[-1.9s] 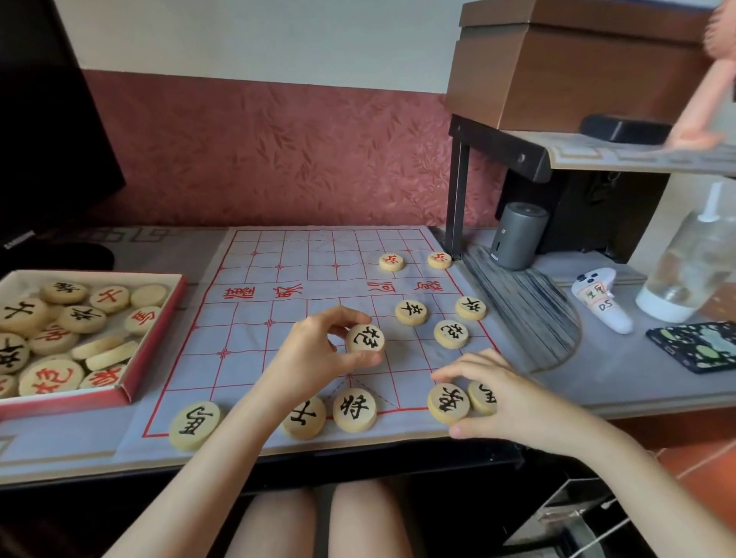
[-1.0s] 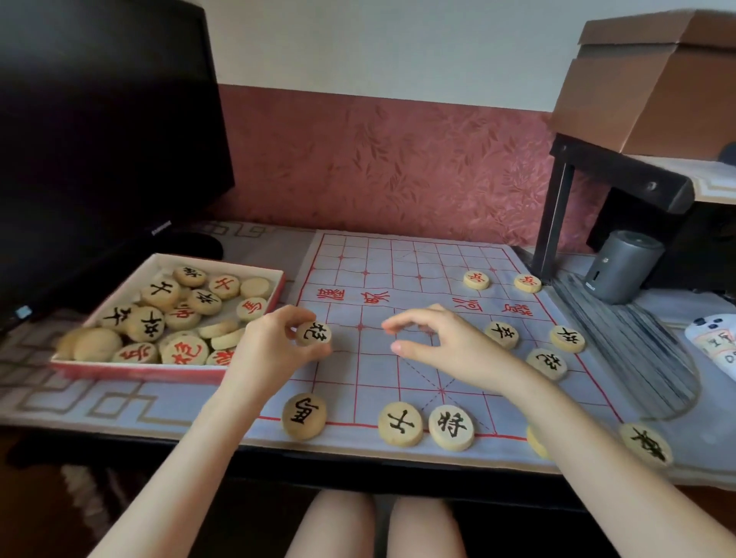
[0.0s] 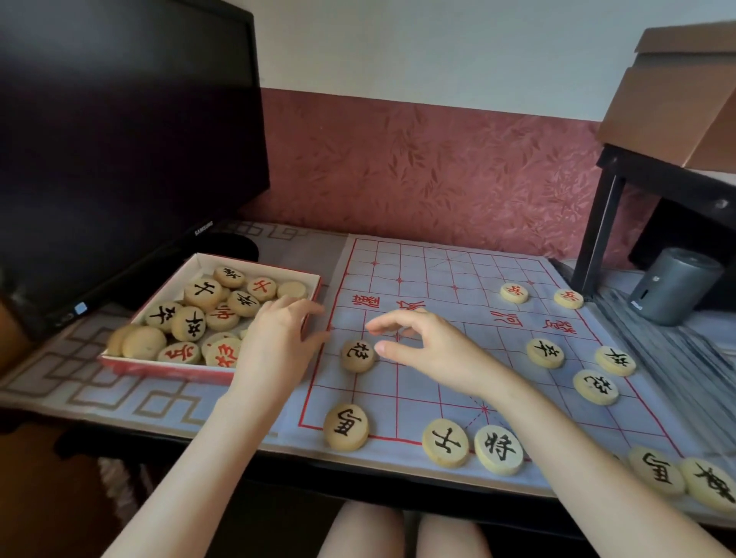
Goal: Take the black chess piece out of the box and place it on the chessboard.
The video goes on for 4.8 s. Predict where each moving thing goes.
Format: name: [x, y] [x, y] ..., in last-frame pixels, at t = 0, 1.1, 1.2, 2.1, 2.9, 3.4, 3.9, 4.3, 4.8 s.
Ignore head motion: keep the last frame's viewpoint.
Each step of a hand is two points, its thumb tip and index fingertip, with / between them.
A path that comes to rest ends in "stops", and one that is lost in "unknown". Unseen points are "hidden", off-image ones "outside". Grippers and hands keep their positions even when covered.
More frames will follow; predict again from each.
black soldier chess piece: [243, 303] [245, 299] [242, 301] [343, 292] [471, 335] [472, 343] stops
black soldier chess piece: [189, 323] [190, 325] [191, 319] [269, 286] [391, 323] [394, 331] stops
left hand: [322, 330]/[319, 306] [187, 316]/[192, 294] [185, 312]/[188, 286] [287, 298]/[268, 260] [406, 336]/[398, 308] [409, 341]/[400, 313] [360, 293]/[354, 278] [209, 302]/[210, 277] [179, 323]/[166, 294]
right hand: [374, 344]/[362, 329] [230, 311]/[236, 288] [225, 312]/[237, 287] [329, 313]/[334, 278] [462, 358]/[458, 323] [457, 360]/[460, 325] [400, 306]/[396, 286] [270, 295]/[267, 273] [197, 304]/[188, 266]

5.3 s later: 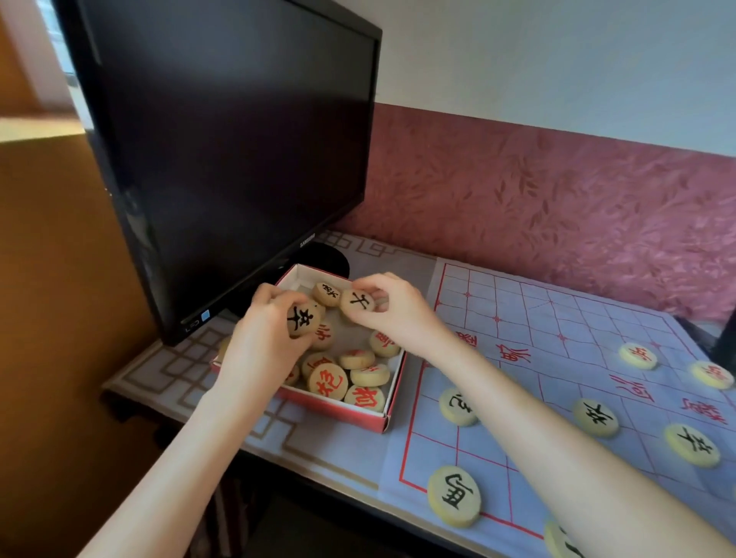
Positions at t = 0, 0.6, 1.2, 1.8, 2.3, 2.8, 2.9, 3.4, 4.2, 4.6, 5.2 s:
black soldier chess piece: [302, 318] [437, 345] [431, 359] stops
black advisor chess piece: [358, 301] [498, 341] [546, 371] [673, 492] outside outside stops
black elephant chess piece: [328, 293] [328, 293] [328, 293] [328, 293] [328, 293] [328, 293] [328, 293] [328, 293] [325, 293] [329, 303] [334, 309]
left hand: [315, 332]/[307, 293] [447, 362]/[445, 323] [435, 371]/[440, 337] [543, 390]/[551, 368] [584, 428]/[595, 405] [546, 414]/[561, 399] [529, 406]/[545, 393] [371, 340]/[383, 316] [317, 322]/[311, 290] [318, 324]/[308, 293] [318, 329]/[309, 296]
right hand: [348, 307]/[350, 282] [492, 352]/[490, 323] [542, 382]/[538, 347] [669, 511]/[658, 450] outside [715, 551]/[688, 494] [672, 511]/[649, 466] [457, 354]/[446, 334] [346, 303]/[320, 273] [336, 301]/[334, 284] [320, 319]/[328, 283]

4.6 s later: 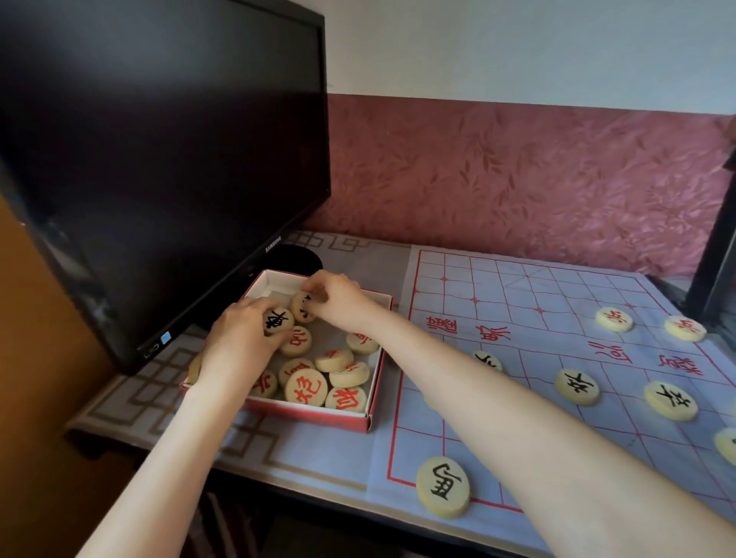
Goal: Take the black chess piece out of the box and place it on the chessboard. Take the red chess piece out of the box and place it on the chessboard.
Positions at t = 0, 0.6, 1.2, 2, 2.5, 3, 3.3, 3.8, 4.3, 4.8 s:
black chariot chess piece: [276, 321] [275, 326] [329, 332] [389, 468] [387, 475] stops
black elephant chess piece: [304, 306] [309, 311] [389, 325] [505, 491] [502, 499] stops
red chariot chess piece: [335, 360] [335, 360] [335, 360] [335, 360] [335, 360] [335, 360] [335, 360] [338, 359] [327, 331] [395, 292]
red advisor chess piece: [350, 375] [350, 375] [350, 375] [350, 375] [350, 375] [350, 375] [350, 375] [354, 372] [366, 351] [443, 315]
left hand: [293, 330]/[279, 299] [292, 334]/[280, 302] [348, 346]/[333, 303] [413, 500]/[411, 434] [411, 513]/[405, 438] [304, 403]/[305, 368] [315, 361]/[316, 334] [341, 364]/[351, 340] [337, 348]/[336, 303] [405, 310]/[404, 272]
right hand: [310, 303]/[306, 286] [295, 323]/[300, 286] [377, 340]/[373, 312] [503, 521]/[476, 453] [498, 536]/[474, 455] [409, 402]/[391, 372] [346, 374]/[355, 349] [327, 377]/[355, 347] [348, 362]/[356, 329] [429, 330]/[433, 298]

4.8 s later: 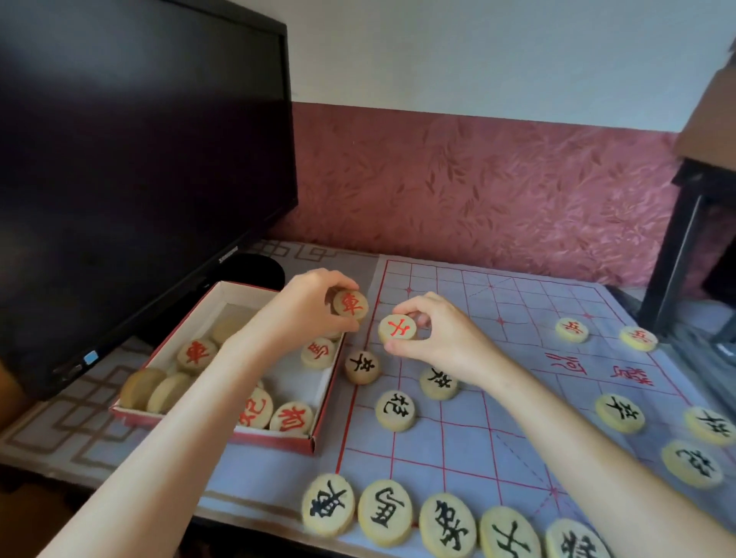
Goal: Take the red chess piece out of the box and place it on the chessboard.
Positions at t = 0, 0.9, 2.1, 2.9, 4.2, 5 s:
red chariot chess piece: [350, 305] [470, 260] [570, 272] [595, 285] stops
red advisor chess piece: [398, 329] [519, 269] [514, 274] stops
left hand: [359, 324]/[360, 285] [479, 271]/[470, 251] [583, 277]/[567, 267] [614, 292]/[589, 278] [287, 307]/[303, 289] [306, 342]/[307, 309]
right hand: [382, 345]/[388, 312] [510, 275]/[518, 259] [628, 288]/[620, 279] [640, 304]/[631, 292] [351, 311]/[346, 293] [308, 362]/[320, 335]

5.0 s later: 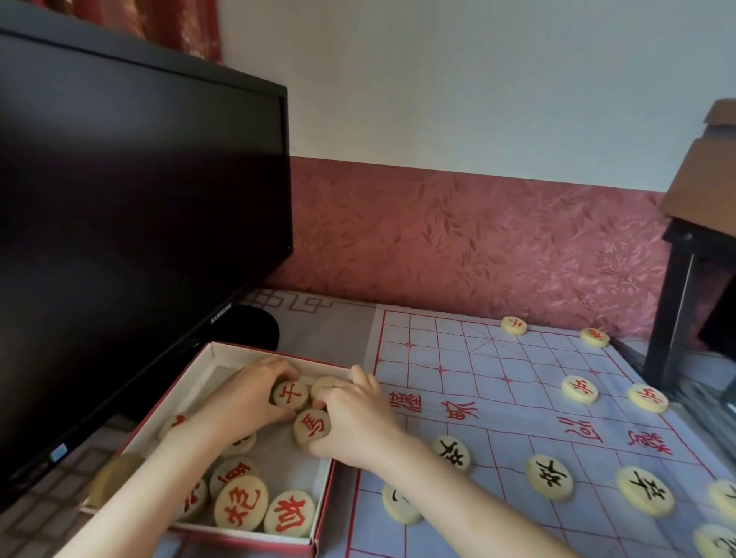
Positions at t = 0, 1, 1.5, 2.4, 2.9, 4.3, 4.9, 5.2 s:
red advisor chess piece: [291, 395] [488, 336] [505, 326] [464, 312] [460, 317] stops
red horse chess piece: [312, 427] [552, 352] [577, 325] hidden hidden [567, 332] stops
red cannon chess piece: [325, 388] [325, 388] [325, 388] [325, 388] [325, 388] [329, 390] [315, 393] [302, 415]
red elephant chess piece: hidden [245, 395] hidden hidden hidden hidden [223, 404] [223, 390]
left hand: [303, 410]/[304, 372] [497, 354]/[498, 322] [515, 337]/[512, 317] [474, 322]/[464, 299] [470, 326]/[455, 303] [270, 381]/[281, 363] [238, 399]/[241, 372] [231, 359]/[233, 359]
right hand: [306, 437]/[319, 402] [540, 363]/[545, 344] [570, 334]/[574, 315] [543, 317]/[538, 301] [541, 320]/[531, 306] [325, 388]/[324, 372] [309, 384]/[312, 363] [307, 383]/[301, 382]

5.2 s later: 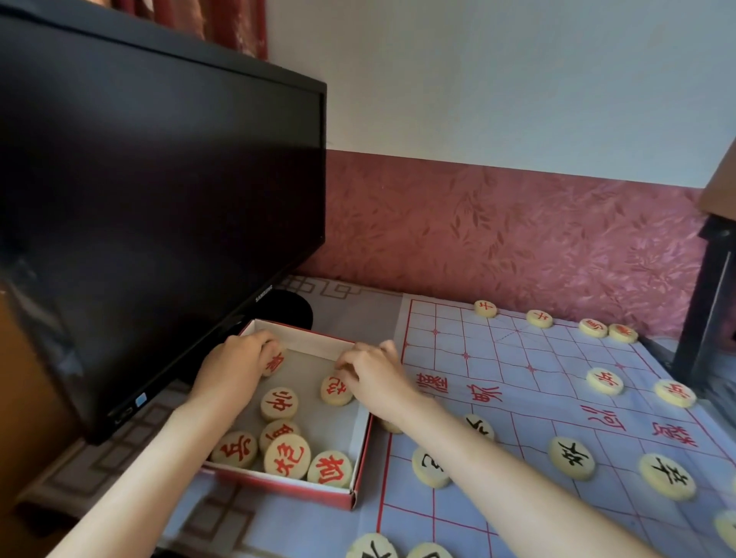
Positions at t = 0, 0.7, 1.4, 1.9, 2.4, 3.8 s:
red cannon chess piece: [336, 389] [334, 391] [366, 363] [473, 353] [627, 349] [622, 359]
red elephant chess piece: [270, 359] [297, 368] [324, 350] [462, 341] [566, 333] [586, 317]
left hand: [275, 334]/[275, 334] [298, 360]/[296, 339] [334, 363]/[327, 335] [454, 351]/[442, 330] [548, 340]/[538, 326] [576, 324]/[565, 308]
right hand: [342, 359]/[336, 359] [325, 401]/[328, 361] [359, 368]/[359, 334] [471, 360]/[469, 330] [624, 362]/[623, 341] [622, 347]/[619, 325]

